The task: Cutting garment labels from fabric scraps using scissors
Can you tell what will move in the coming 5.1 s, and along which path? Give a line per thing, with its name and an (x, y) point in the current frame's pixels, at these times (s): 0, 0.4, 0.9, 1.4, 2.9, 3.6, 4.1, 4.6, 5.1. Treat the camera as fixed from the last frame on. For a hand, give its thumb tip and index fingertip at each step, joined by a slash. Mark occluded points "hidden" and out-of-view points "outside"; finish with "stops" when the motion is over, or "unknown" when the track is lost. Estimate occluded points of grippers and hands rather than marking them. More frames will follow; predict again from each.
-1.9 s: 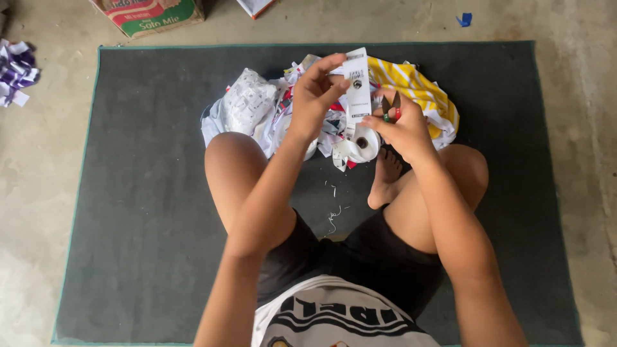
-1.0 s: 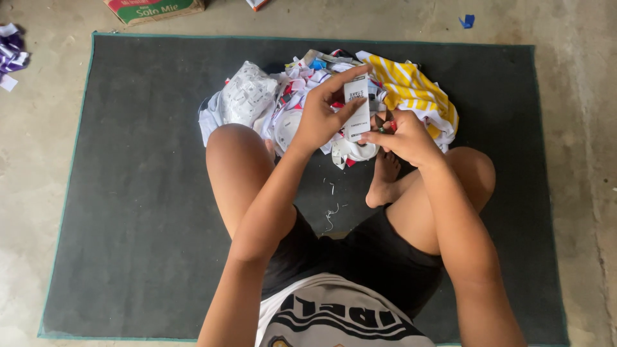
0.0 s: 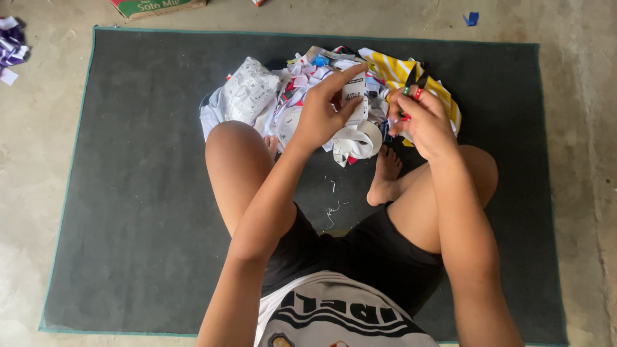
red and green thread snips: (415, 86) (402, 107) (393, 112) (392, 113) (388, 112) (389, 111) (408, 101) (418, 96) (439, 92)
white printed label strip: (355, 96) (363, 112) (374, 118) (373, 117) (372, 117) (373, 117) (379, 100) (382, 104) (386, 100)
left hand: (359, 100)/(366, 67) (373, 114)/(377, 68) (380, 128)/(388, 85) (381, 127)/(385, 85) (381, 128)/(385, 86) (381, 126)/(387, 85) (381, 127)/(388, 84) (377, 125)/(388, 88) (344, 119)/(347, 97)
right hand: (398, 98)/(394, 101) (397, 102)/(407, 101) (397, 108)/(395, 98) (398, 114)/(393, 100) (393, 105)/(391, 110) (390, 113)/(390, 109) (382, 108)/(385, 107) (382, 103)/(384, 104) (401, 91)/(404, 94)

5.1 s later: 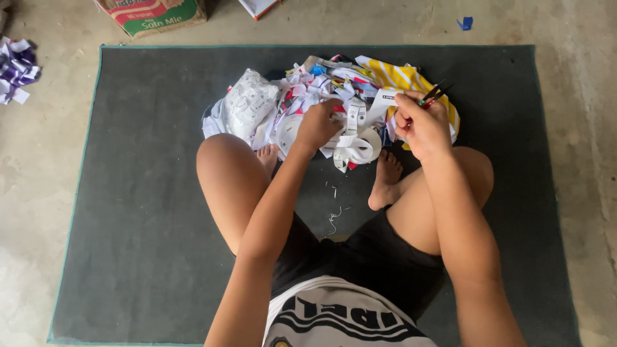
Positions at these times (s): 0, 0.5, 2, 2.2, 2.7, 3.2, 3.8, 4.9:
red and green thread snips: (432, 95) (430, 98) (388, 107) (388, 111) (386, 114) (383, 114) stops
white printed label strip: (381, 104) (379, 107) (338, 103) (348, 117) (362, 124) stops
left hand: (342, 125)/(344, 103) (313, 120)/(317, 116) (344, 106)/(338, 70) (356, 120)/(354, 77) (369, 135)/(375, 92) stops
right hand: (394, 96)/(398, 98) (393, 96)/(395, 100) (378, 113)/(379, 110) (371, 109)/(379, 116) (387, 114)/(394, 122) (385, 115)/(389, 122) (383, 115)/(385, 119) (384, 118)/(382, 116)

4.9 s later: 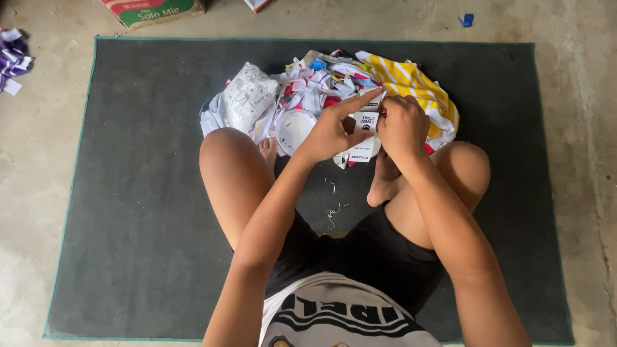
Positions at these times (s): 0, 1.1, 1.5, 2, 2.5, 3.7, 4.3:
red and green thread snips: (381, 112) (412, 88) (415, 89) (410, 91) (371, 126) (380, 115) (379, 116)
white printed label strip: (364, 121) (371, 103) (378, 105) (374, 106) (340, 102) (358, 128) (361, 129)
single white garment label: hidden (344, 112) (311, 113) hidden hidden hidden hidden
left hand: (372, 133)/(381, 89) (349, 115)/(350, 78) (315, 120)/(313, 102) (356, 103)/(351, 92) (350, 100)/(347, 68) (373, 134)/(377, 97) (375, 136)/(381, 99)
right hand: (385, 114)/(383, 112) (384, 95)/(390, 96) (387, 95)/(391, 95) (384, 97)/(387, 98) (354, 136)/(363, 134) (383, 117)/(387, 120) (385, 119)/(386, 120)

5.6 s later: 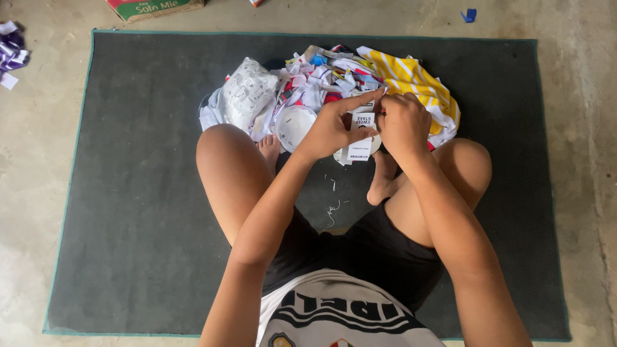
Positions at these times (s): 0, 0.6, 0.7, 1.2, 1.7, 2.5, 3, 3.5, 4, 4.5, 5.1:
red and green thread snips: (380, 112) (379, 112) (379, 112) (385, 107) (404, 95) (422, 92) (413, 95) (375, 133) (375, 133) (383, 132) (376, 136)
white printed label strip: (362, 125) (364, 125) (363, 126) (360, 105) (375, 102) (375, 110) (373, 106) (351, 109) (352, 114) (360, 115) (348, 110)
single white garment label: hidden hidden hidden (357, 132) (360, 134) (309, 117) hidden hidden hidden hidden hidden
left hand: (377, 132)/(381, 91) (378, 135)/(383, 94) (378, 134)/(383, 94) (373, 128)/(375, 85) (374, 134)/(380, 89) (308, 122)/(309, 107) (359, 97)/(359, 87) (346, 93)/(352, 69) (353, 114)/(353, 80) (368, 125)/(365, 87) (350, 112)/(345, 72)
right hand: (382, 116)/(384, 114) (384, 117)/(383, 112) (384, 117)/(383, 111) (381, 108)/(387, 112) (372, 102)/(375, 104) (388, 95)/(390, 99) (382, 97)/(385, 100) (357, 145)/(366, 147) (356, 145)/(363, 145) (363, 147)/(371, 147) (357, 150)/(364, 148)

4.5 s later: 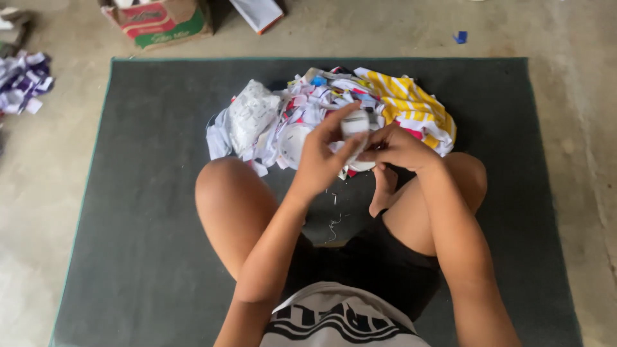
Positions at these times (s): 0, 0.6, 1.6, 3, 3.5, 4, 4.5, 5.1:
red and green thread snips: (378, 146) (372, 149) (387, 113) (382, 123) (380, 123) stops
white printed label strip: (355, 129) (344, 125) (340, 125) (360, 131) stops
left hand: (361, 138)/(357, 104) (345, 126)/(339, 91) (345, 123)/(347, 86) (366, 134)/(371, 99) stops
right hand: (360, 160)/(367, 160) (354, 162)/(361, 160) (374, 114)/(378, 119) (381, 120)/(385, 123) (380, 122)/(383, 124) stops

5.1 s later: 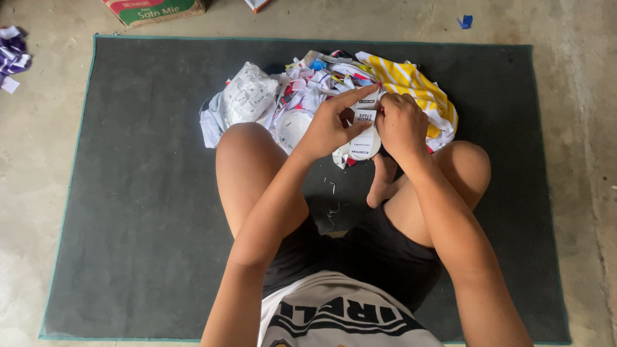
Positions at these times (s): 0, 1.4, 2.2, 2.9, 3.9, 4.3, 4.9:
red and green thread snips: (379, 110) (379, 108) (419, 90) (415, 94) (383, 122) (379, 120) (376, 126)
white printed label strip: (364, 120) (361, 102) (367, 104) (366, 106) (356, 111) (354, 108) (346, 107)
single white garment label: hidden (359, 130) (337, 110) hidden hidden hidden hidden
left hand: (369, 123)/(376, 85) (365, 121)/(371, 81) (341, 116)/(342, 82) (314, 126)/(312, 112) (355, 115)/(353, 83) (358, 115)/(355, 83) (346, 122)/(340, 81)
right hand: (382, 112)/(381, 110) (380, 109)/(386, 110) (387, 93)/(390, 95) (385, 97)/(390, 99) (364, 132)/(370, 129) (360, 129)/(365, 125) (359, 134)/(359, 127)

